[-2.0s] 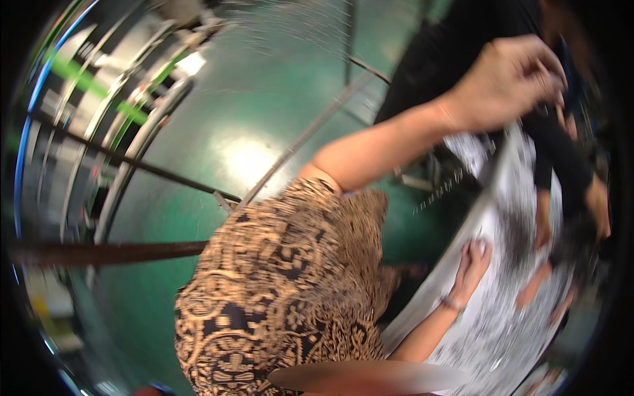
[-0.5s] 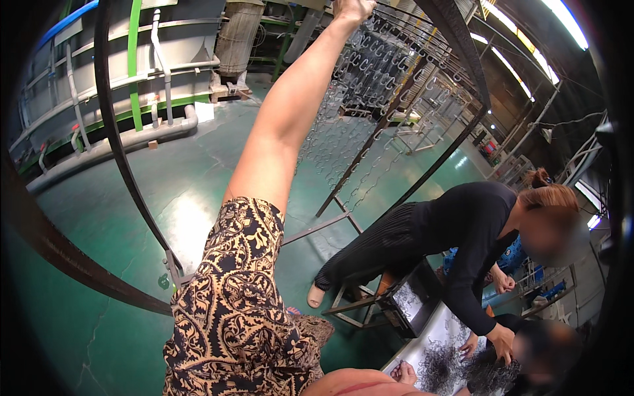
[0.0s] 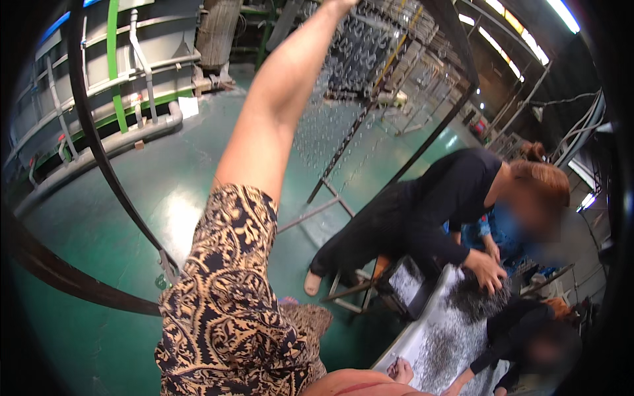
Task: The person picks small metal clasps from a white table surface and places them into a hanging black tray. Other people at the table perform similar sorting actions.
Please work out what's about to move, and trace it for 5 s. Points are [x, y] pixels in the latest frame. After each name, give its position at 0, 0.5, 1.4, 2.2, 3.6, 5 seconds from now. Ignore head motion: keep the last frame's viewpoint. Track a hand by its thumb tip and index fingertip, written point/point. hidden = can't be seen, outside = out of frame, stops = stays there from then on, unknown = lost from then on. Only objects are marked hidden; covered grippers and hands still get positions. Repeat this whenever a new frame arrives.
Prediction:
chain of metal hooks: [335, 54] [312, 84] [277, 135] hidden hidden hidden
chain of metal hooks: hidden [399, 364] [396, 359] [366, 359] [378, 394] outside
left hand: outside [289, 10]/[277, 14] [273, 173]/[270, 169] [261, 181]/[259, 178] [379, 391]/[384, 389] [408, 388]/[407, 388]
right hand: [402, 358]/[397, 361] [403, 362]/[401, 362] [397, 359]/[397, 359] [368, 362]/[366, 361] outside outside

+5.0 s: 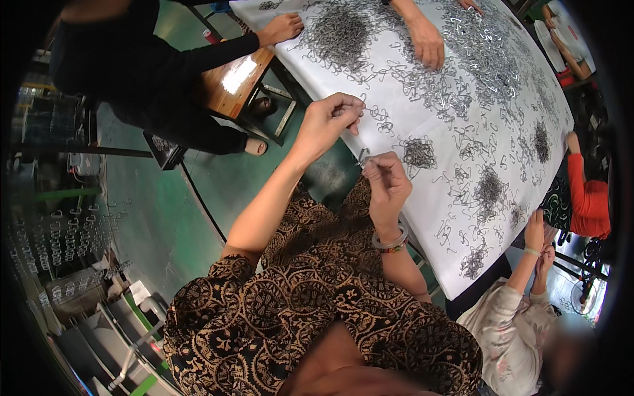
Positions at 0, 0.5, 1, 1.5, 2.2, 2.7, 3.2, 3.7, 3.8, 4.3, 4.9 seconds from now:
chain of metal hooks: [362, 159] [368, 155] [342, 149] [342, 151] [361, 215] [375, 219] [385, 186] [363, 181] [357, 176] [344, 171] [345, 178]
left hand: [358, 111]/[360, 107] [361, 148]/[364, 139] [337, 146]/[337, 141] [341, 147]/[342, 140] [397, 149]/[395, 145] [431, 167]/[430, 164] [376, 188]/[376, 178] [357, 168]/[360, 163] [350, 167]/[352, 163] [340, 158]/[341, 152] [341, 175]/[343, 167]
right hand: [366, 162]/[368, 163] [366, 161]/[370, 159] [417, 103]/[419, 98] [369, 152]/[370, 148] [363, 217]/[373, 215] [375, 225]/[386, 222] [380, 192]/[387, 190] [434, 146]/[438, 138] [445, 125]/[450, 121] [463, 119]/[465, 117] [356, 175]/[358, 176]

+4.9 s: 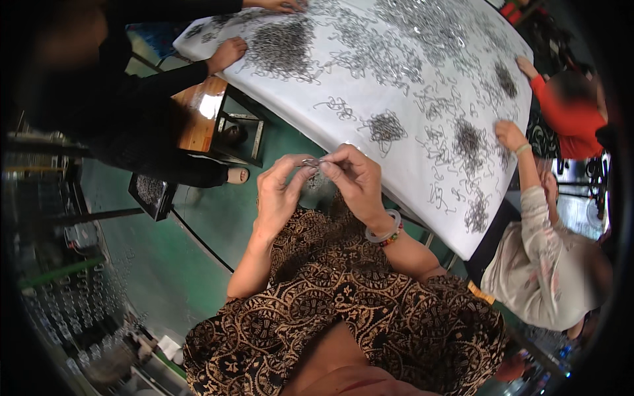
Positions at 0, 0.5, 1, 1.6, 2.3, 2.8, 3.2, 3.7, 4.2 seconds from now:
chain of metal hooks: [314, 172] [319, 188] [339, 179] [342, 160] [308, 156] [316, 156] [325, 164] [321, 185] [327, 188]
left hand: [310, 171]/[310, 163] [383, 108]/[386, 104] [399, 94]/[397, 92] [333, 161]/[331, 156] [301, 150]/[299, 148] [314, 150]/[313, 143] [317, 168]/[318, 161] [393, 108]/[398, 104] [392, 104]/[393, 101]
right hand: [323, 166]/[326, 166] [331, 188]/[334, 186] [346, 180]/[348, 179] [345, 166]/[349, 166] [405, 92]/[409, 94] [360, 130]/[353, 119] [331, 156]/[325, 134] [332, 195]/[326, 183] [334, 185]/[333, 179]

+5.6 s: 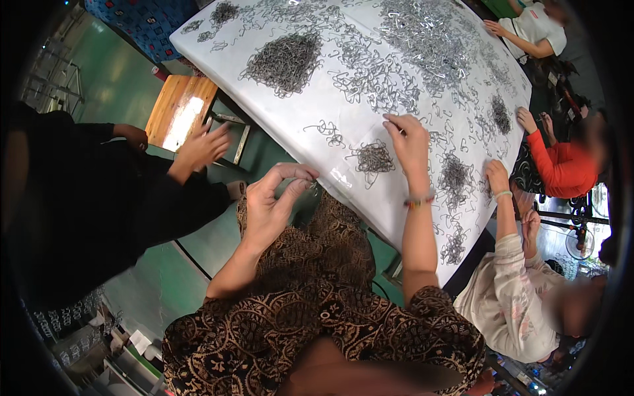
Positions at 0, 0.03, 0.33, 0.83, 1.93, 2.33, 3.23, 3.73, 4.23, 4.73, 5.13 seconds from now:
chain of metal hooks: [314, 188] [314, 186] [307, 181] [315, 183] [304, 197] [297, 197] hidden hidden hidden [299, 175] [298, 173]
left hand: [304, 181]/[307, 177] [303, 180]/[306, 176] [301, 177]/[304, 171] [311, 179]/[313, 171] [282, 83]/[284, 78] [281, 103]/[281, 97] [305, 186]/[306, 179] [305, 180]/[305, 174] [300, 182]/[301, 174] [294, 176]/[296, 170] [294, 180]/[293, 174]
right hand: [382, 135]/[382, 127] [385, 126]/[385, 119] [387, 110]/[386, 108] [353, 154]/[343, 142] [316, 191]/[311, 187] [311, 188]/[306, 181] [379, 106]/[378, 96] [401, 83]/[399, 78] [380, 106]/[380, 110] [302, 173]/[306, 174] [299, 177]/[302, 180]

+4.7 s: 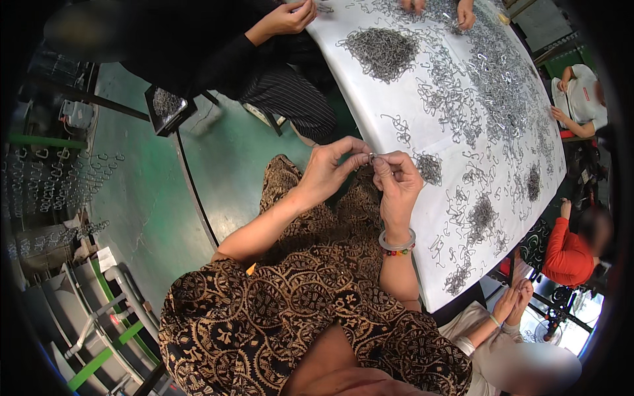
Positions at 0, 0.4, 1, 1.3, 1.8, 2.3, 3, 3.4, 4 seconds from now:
chain of metal hooks: [371, 158] [369, 156] [360, 173] [360, 174] [367, 169] [383, 158] [363, 155] [364, 165] [352, 162]
left hand: [363, 158]/[366, 153] [360, 162]/[361, 156] [412, 105]/[415, 102] [407, 100]/[406, 96] [372, 152]/[374, 151] [377, 151]/[380, 147] [363, 146]/[365, 141] [366, 147]/[367, 142] [339, 151]/[343, 150]
right hand: [378, 157]/[379, 161] [372, 160]/[373, 164] [366, 176]/[373, 178] [364, 176]/[372, 179] [380, 165]/[382, 171] [414, 139]/[414, 131] [464, 82]/[462, 85] [434, 199]/[433, 198] [449, 139]/[456, 140]

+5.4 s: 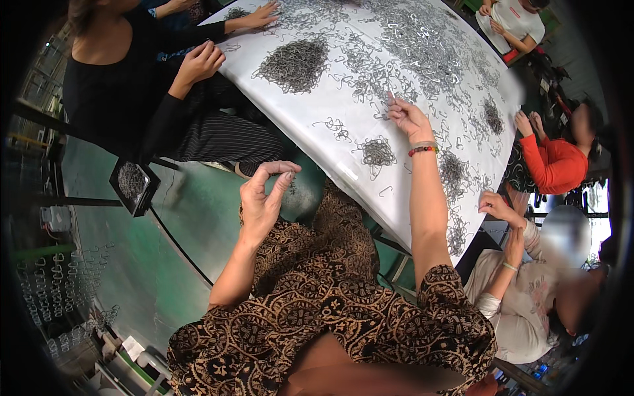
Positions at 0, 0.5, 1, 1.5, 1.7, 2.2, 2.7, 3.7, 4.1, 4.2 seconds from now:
chain of metal hooks: [293, 182] [299, 181] [300, 196] [314, 197] [320, 197] [315, 193] [313, 173] [252, 154] [275, 167] [280, 168]
left hand: [290, 172]/[290, 169] [299, 175]/[298, 170] [302, 157]/[303, 146] [393, 167]/[396, 166] [395, 157]/[395, 154] [316, 155]/[316, 152] [307, 161]/[307, 156] [249, 120]/[252, 115] [256, 135]/[259, 128] [264, 141]/[267, 135]
right hand: [394, 97]/[390, 93] [310, 177]/[312, 174] [310, 206]/[314, 200] [322, 208]/[326, 205] [326, 205]/[331, 197] [321, 190]/[328, 182] [321, 176]/[325, 167] [405, 96]/[403, 94] [384, 91]/[381, 86] [363, 111]/[358, 98]

